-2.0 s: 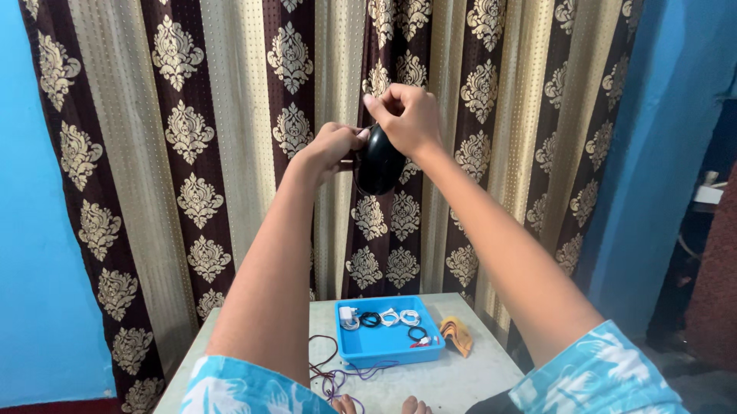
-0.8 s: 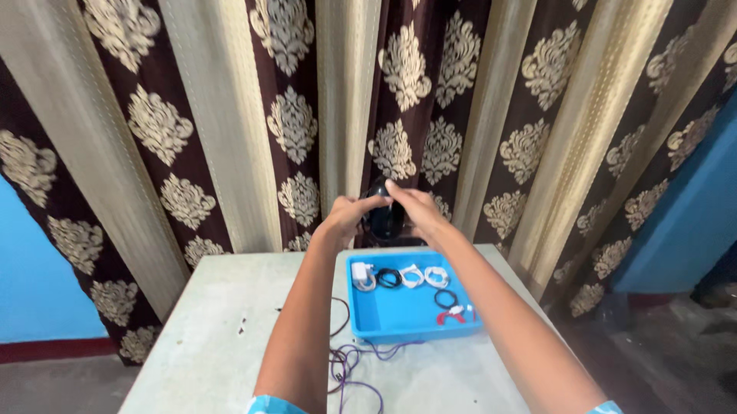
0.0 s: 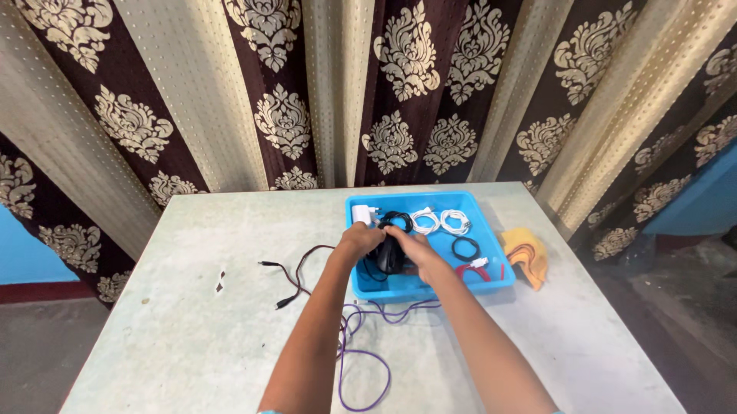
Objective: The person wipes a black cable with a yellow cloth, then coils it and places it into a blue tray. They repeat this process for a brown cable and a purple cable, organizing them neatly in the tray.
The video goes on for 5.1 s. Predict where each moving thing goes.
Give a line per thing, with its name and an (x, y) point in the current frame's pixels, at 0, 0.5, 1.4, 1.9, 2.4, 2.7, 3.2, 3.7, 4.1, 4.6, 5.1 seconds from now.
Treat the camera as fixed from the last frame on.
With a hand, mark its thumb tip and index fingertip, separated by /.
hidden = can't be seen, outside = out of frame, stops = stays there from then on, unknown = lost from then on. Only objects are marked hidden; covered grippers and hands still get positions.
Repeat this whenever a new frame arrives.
brown cable: (299, 276) (299, 276) (299, 276) (317, 309) (310, 325) (277, 286) (323, 116) (431, 152) (416, 175) (438, 225) (431, 233)
yellow cloth: (525, 254) (525, 254) (525, 254) (525, 254) (525, 254) (525, 254) (525, 254) (525, 254) (525, 254) (525, 254) (509, 258)
blue plastic tray: (426, 244) (426, 244) (426, 242) (423, 228) (420, 236) stops
left hand: (383, 232)/(370, 237) (351, 222)/(349, 221) (313, 267)/(309, 257) (292, 284)/(297, 270) (309, 292)/(298, 283) (310, 231)/(309, 216) (322, 123)/(300, 126) (303, 155)/(262, 173) (245, 189)/(232, 188) (292, 176)/(276, 198) (292, 179)/(301, 187)
right hand: (387, 227)/(387, 241) (379, 236)/(379, 246) (403, 310)/(388, 285) (404, 276)/(394, 264) (356, 279)/(348, 276) (321, 239)/(318, 217) (355, 130)/(360, 133) (551, 135)/(548, 132) (609, 159)/(602, 158) (565, 200)/(594, 158) (513, 261)/(498, 250)

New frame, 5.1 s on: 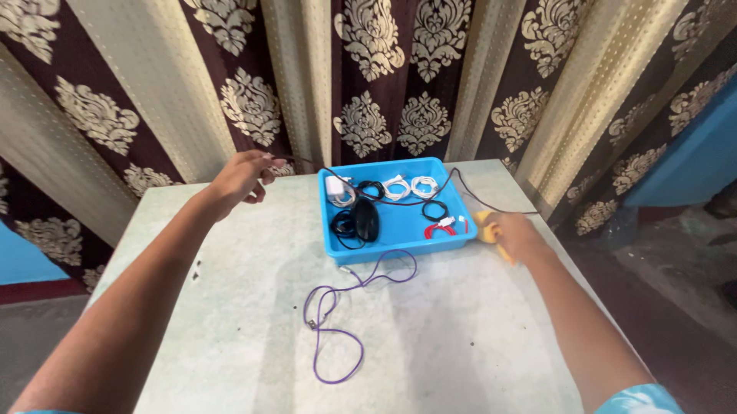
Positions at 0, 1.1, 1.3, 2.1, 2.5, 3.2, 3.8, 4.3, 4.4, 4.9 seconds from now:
brown cable: (397, 204) (417, 220) (408, 231) (329, 102) (337, 121) (343, 99) (290, 71) (247, 95) (199, 93) (195, 143)
yellow cloth: (492, 232) (309, 62) (338, 108) (377, 118) (590, 123) (344, 63) (476, 64) (509, 96) (524, 114) (536, 145)
left hand: (270, 161)/(280, 170) (337, 116)/(355, 113) (337, 113)/(345, 118) (282, 108)/(274, 105) (111, 127)/(110, 138) (331, 100)/(335, 94) (197, 78)/(198, 91) (126, 107)/(127, 107) (115, 105)/(117, 106) (133, 135)/(124, 136)
right hand: (498, 236)/(484, 226) (329, 144)/(328, 32) (345, 94)/(328, 59) (414, 117)/(384, 90) (583, 135)/(569, 105) (402, 85)/(377, 44) (487, 80)/(481, 45) (528, 112)/(515, 78) (538, 122)/(530, 93) (535, 146)/(553, 112)

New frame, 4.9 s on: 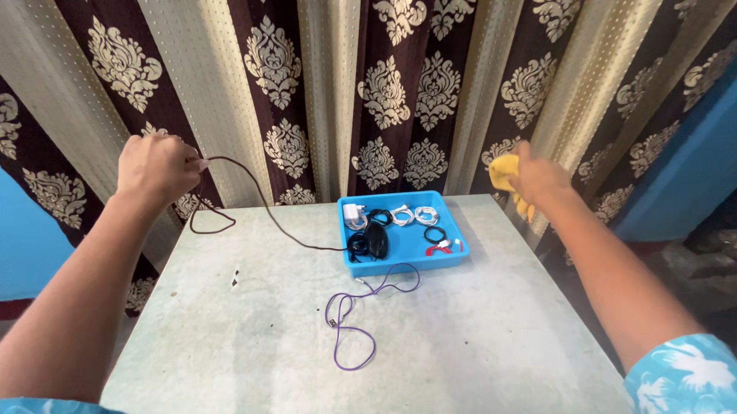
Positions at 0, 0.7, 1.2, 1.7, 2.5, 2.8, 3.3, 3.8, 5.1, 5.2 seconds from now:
brown cable: (248, 173) (289, 204) (379, 73) (382, 103) (323, 95) (352, 64) (376, 98) (335, 89) (357, 96) (355, 92)
yellow cloth: (508, 177) (489, 240) stops
left hand: (200, 167)/(192, 167) (278, 132)/(293, 118) (353, 52)/(360, 45) (368, 25)/(397, 44) (290, 49)/(313, 56) (327, 34)/(357, 50) (377, 41)/(412, 58) (317, 40)/(347, 46) (352, 41)/(378, 49) (350, 34)/(369, 54)
right hand: (509, 178)/(522, 152) (423, 156)/(423, 148) (384, 83)/(375, 93) (370, 106)/(377, 110) (346, 59)/(367, 83) outside/(377, 1) (403, 62)/(396, 73) (345, 126)/(352, 144) (363, 122)/(355, 117) (349, 141)/(341, 123)

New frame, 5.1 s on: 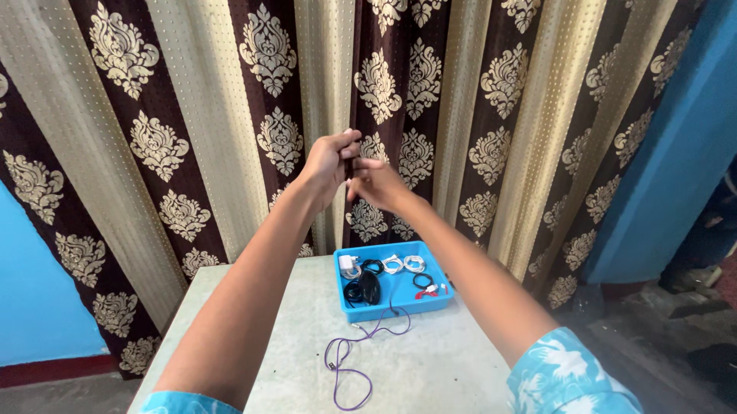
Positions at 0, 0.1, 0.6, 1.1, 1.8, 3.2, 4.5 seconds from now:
brown cable: (348, 164) (346, 162) (314, 157) (342, 151) (359, 152) (368, 171) (359, 156)
left hand: (343, 130)/(362, 133) (341, 125)/(355, 137) (300, 122)/(312, 124) (334, 126)/(352, 137) (359, 114)/(375, 121) (357, 151)/(361, 160) (342, 132)/(354, 151)
right hand: (353, 182)/(347, 179) (343, 197)/(336, 184) (329, 185)/(330, 196) (346, 109)/(364, 105) (366, 171)/(369, 178) (361, 145)/(378, 158) (369, 156)/(374, 132)

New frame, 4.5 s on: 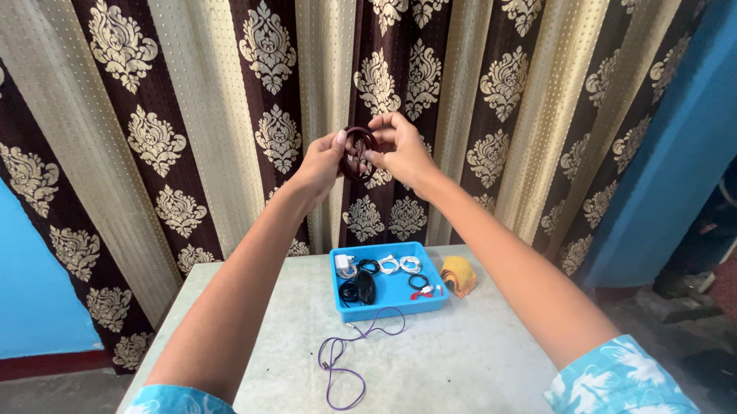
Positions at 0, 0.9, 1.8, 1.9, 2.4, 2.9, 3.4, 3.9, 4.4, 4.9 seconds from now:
brown cable: (358, 153) (340, 155) (360, 152) (357, 152) (358, 150) (352, 144) (354, 137) (352, 134) (356, 136) (369, 150)
left hand: (341, 129)/(353, 147) (320, 135)/(329, 155) (343, 132)/(353, 151) (339, 134)/(350, 151) (341, 130)/(346, 152) (331, 126)/(340, 146) (340, 120)/(355, 137) (326, 107)/(338, 130) (330, 104)/(344, 128) (355, 122)/(366, 142)
right hand: (368, 153)/(373, 129) (379, 133)/(375, 150) (368, 156)/(363, 155) (368, 156)/(363, 151) (370, 154)/(366, 140) (355, 139)/(351, 139) (367, 129)/(378, 128) (383, 131)/(377, 137) (376, 135)/(368, 139) (373, 155)/(367, 161)

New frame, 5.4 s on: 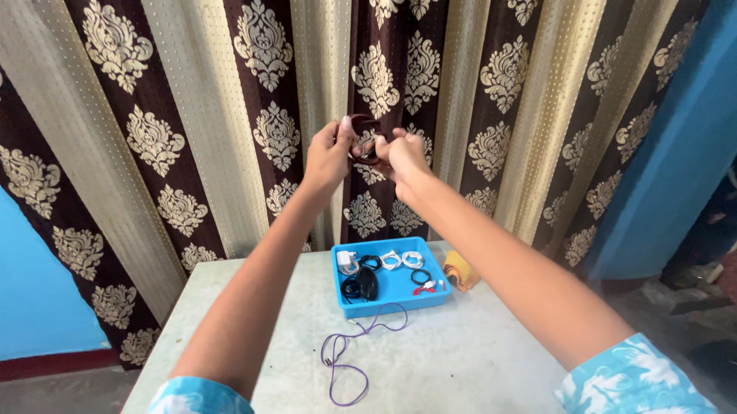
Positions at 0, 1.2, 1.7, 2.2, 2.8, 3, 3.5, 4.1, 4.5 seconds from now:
brown cable: (366, 140) (374, 196) (390, 253) (402, 277) (396, 281) stops
purple cable: (344, 344) (344, 344) (344, 344) (344, 344) (344, 344) (349, 343) (338, 332) (368, 186) (383, 175)
left hand: (347, 120)/(353, 142) (363, 185)/(366, 202) (376, 253)/(377, 262) (361, 283)/(359, 283) (361, 287)/(361, 287) (360, 288)/(359, 288) (372, 291)/(367, 287) (356, 197)/(331, 212) (294, 200)/(291, 210)
right hand: (378, 143)/(385, 134) (387, 185)/(383, 197) (399, 248)/(400, 257) (415, 278)/(422, 281) (392, 309)/(389, 294) (396, 296)/(391, 291) (373, 278)/(375, 276) (406, 173)/(404, 171) (503, 156)/(503, 158)

